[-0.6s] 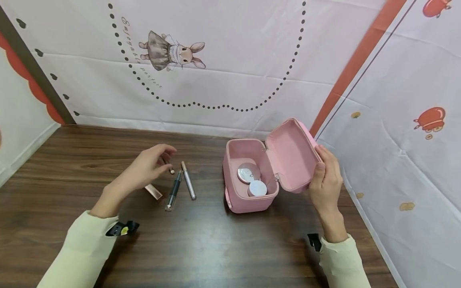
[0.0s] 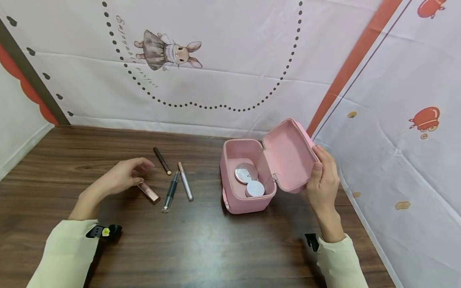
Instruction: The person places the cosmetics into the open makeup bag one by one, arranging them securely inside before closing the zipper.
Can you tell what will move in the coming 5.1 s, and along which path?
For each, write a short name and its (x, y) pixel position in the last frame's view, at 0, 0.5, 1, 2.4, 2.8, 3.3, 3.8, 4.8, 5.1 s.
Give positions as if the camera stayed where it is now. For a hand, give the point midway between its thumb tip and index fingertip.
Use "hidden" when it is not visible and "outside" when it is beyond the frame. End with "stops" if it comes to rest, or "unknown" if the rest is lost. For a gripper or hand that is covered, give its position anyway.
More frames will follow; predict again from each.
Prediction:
rose-gold lipstick tube: (148, 191) (148, 191) (147, 190) (150, 188) (151, 187) (153, 187) (153, 187) (149, 181) (154, 172)
left hand: (144, 173) (138, 177) (142, 184) (143, 188) (144, 187) (146, 186) (148, 187) (144, 181) (148, 172)

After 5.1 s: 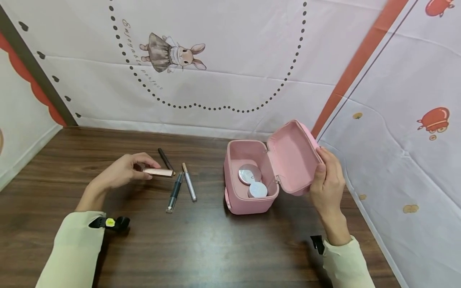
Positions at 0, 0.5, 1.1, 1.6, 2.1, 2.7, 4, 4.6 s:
rose-gold lipstick tube: (158, 172) (181, 159) (213, 154) (230, 151) (242, 149) (243, 159) (249, 158) (245, 161)
left hand: (153, 173) (174, 161) (206, 156) (223, 152) (235, 150) (244, 154) (241, 156) (245, 154)

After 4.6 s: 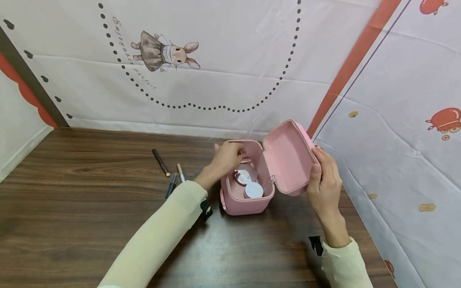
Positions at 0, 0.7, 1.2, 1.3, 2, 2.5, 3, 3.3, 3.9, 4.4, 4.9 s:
dark makeup pen with clear cap: (171, 186) (171, 186) (171, 186) (171, 186) (163, 194) (175, 195) (173, 193) (173, 193) (176, 198) stops
left hand: (241, 154) (209, 150) (178, 162) (176, 165) (171, 181) (168, 185) (168, 188) (166, 189) (170, 192) stops

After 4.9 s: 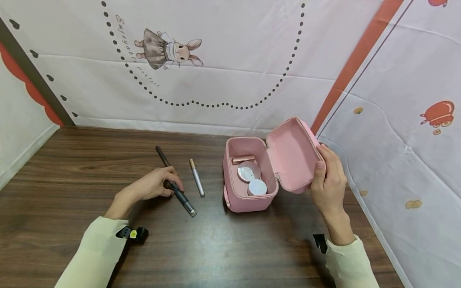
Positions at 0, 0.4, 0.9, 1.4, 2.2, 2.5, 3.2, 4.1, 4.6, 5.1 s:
dark makeup pen with clear cap: (181, 198) (181, 199) (181, 201) (184, 200) (195, 195) (204, 185) (231, 166) (241, 179) (238, 181) (238, 182)
left hand: (174, 193) (173, 193) (173, 195) (178, 194) (188, 188) (197, 179) (222, 156) (238, 168) (238, 173) (238, 175)

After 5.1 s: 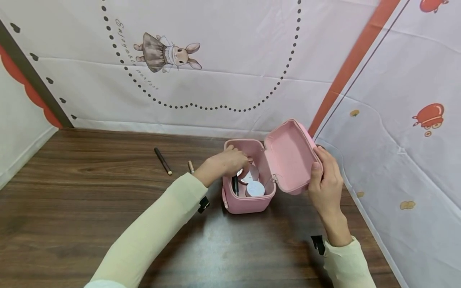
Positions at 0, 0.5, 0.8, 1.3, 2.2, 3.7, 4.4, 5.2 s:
silver makeup pen with gold tip: (191, 166) (191, 166) (191, 166) (191, 166) (191, 166) (197, 182) stops
left hand: (236, 177) (232, 176) (233, 177) (233, 177) (220, 160) (190, 176) (190, 180) (190, 181)

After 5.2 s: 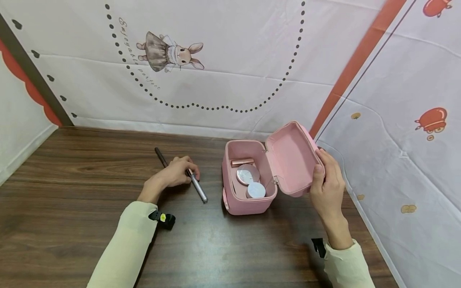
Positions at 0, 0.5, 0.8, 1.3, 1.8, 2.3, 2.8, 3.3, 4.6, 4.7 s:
silver makeup pen with gold tip: (197, 185) (198, 185) (198, 186) (201, 181) (215, 170) (229, 167) (243, 174) (242, 185) (239, 187) (239, 187)
left hand: (190, 181) (191, 181) (191, 181) (194, 177) (207, 163) (220, 158) (235, 165) (236, 171) (237, 176) (237, 175)

